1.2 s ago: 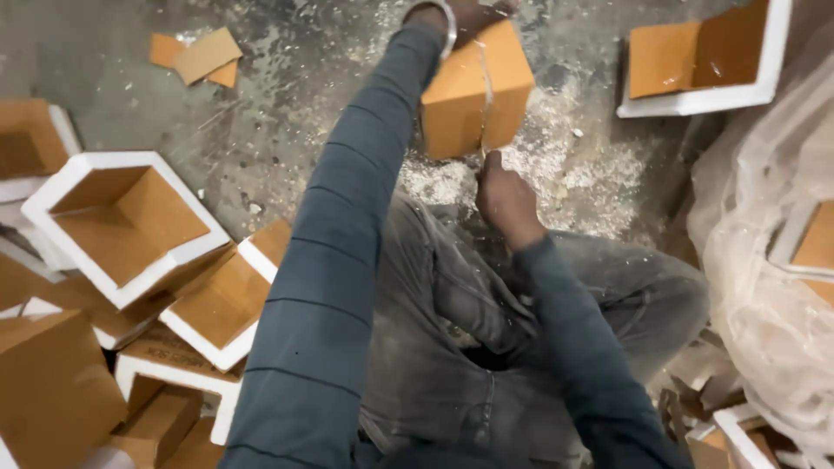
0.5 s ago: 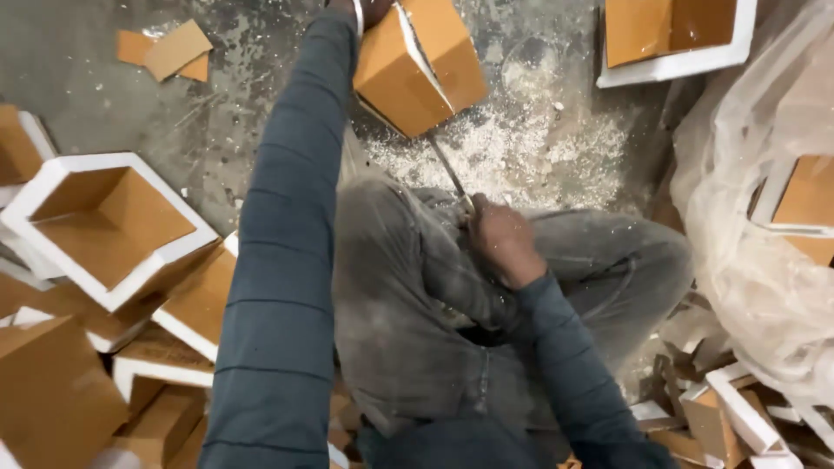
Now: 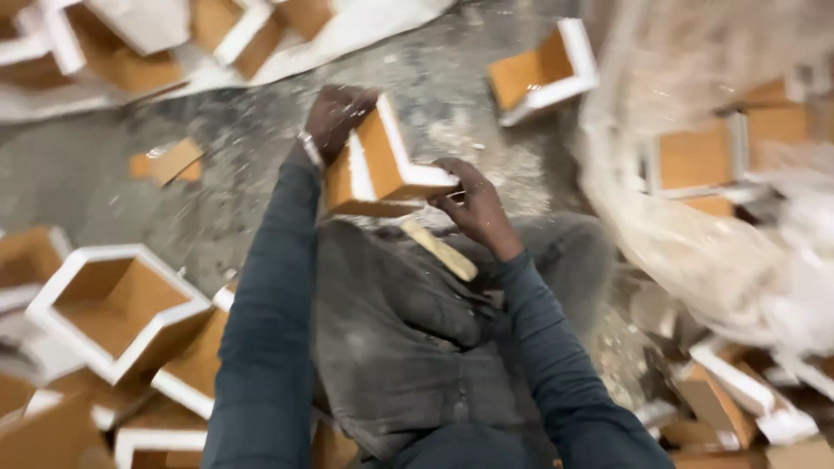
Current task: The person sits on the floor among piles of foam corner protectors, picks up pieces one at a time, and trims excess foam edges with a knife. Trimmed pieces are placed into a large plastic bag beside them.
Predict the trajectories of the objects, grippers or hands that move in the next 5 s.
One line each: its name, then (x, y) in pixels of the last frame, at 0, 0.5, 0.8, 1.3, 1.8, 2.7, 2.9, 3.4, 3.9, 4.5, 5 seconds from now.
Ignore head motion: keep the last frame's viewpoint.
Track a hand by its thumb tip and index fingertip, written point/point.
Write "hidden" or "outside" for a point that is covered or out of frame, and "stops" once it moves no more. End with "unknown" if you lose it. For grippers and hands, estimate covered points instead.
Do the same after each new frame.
foam and cardboard corner protector: (352, 176) (400, 144) (410, 138) (441, 168) (450, 68) hidden hidden hidden hidden hidden hidden
foam and cardboard corner offcut: (397, 156) outside hidden hidden hidden hidden hidden hidden hidden hidden hidden
L-shaped foam and cardboard corner protector: (543, 74) (543, 74) (543, 74) (543, 74) (543, 74) (446, 116) (463, 122) (483, 136) (451, 85) (455, 98) (457, 96)
knife with pale handle: (427, 242) (427, 242) (427, 242) (427, 242) (427, 242) (427, 242) (427, 242) (427, 242) (440, 214) (434, 224) (427, 217)
left hand: (365, 98)/(367, 105) (371, 77)/(380, 90) (384, 75)/(394, 85) (416, 101)/(428, 113) (383, 67)/(387, 74) (401, 63)/(408, 59) (429, 95)/(438, 84) (443, 122)/(449, 75) (441, 117)/(437, 88) (445, 129)/(439, 98) (446, 125)/(447, 115)
right hand: (434, 199)/(442, 158) outside (737, 270)/(759, 254) (480, 198)/(500, 145) (475, 103)/(484, 78) (495, 137)/(492, 115) (516, 145)/(512, 121) (524, 170)/(538, 129) (474, 237)/(471, 218) (456, 252)/(457, 226) (453, 246)/(458, 219)

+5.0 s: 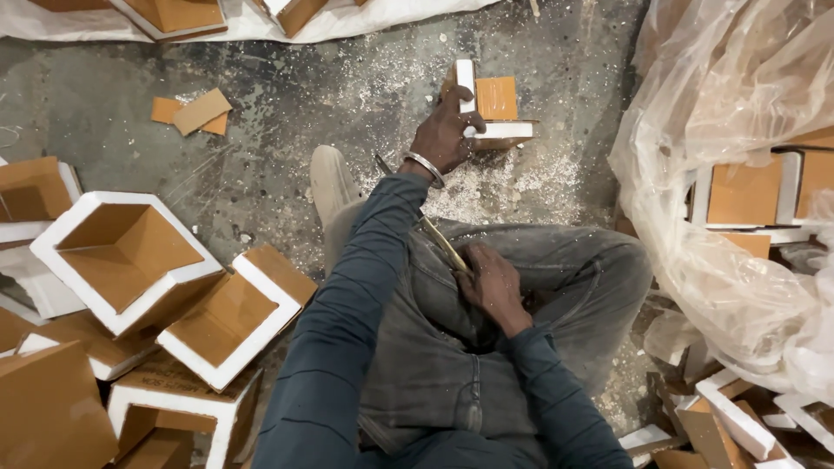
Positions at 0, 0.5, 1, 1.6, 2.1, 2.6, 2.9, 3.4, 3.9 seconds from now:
L-shaped foam and cardboard corner protector: (490, 111) (491, 111) (493, 111) (495, 114) (498, 114) (493, 106) (504, 124) (506, 113) (441, 82)
knife with pale handle: (437, 237) (438, 237) (437, 236) (438, 239) (435, 241) (435, 236) (435, 237) (435, 237) (520, 232)
left hand: (473, 142)/(476, 132) (474, 125)/(465, 95) (475, 142)/(476, 128) (476, 138)/(469, 122) (476, 110)/(461, 78) (454, 131)/(458, 95) (465, 107)/(466, 107) (455, 100)/(462, 93) (431, 116)/(436, 87)
right hand: (459, 272)/(469, 244) (461, 271)/(468, 242) (460, 271)/(467, 247) (461, 272)/(468, 244) (459, 273)/(467, 247) (459, 270)/(466, 245) (457, 270)/(464, 247) (460, 272)/(465, 245) (554, 278)/(552, 271)

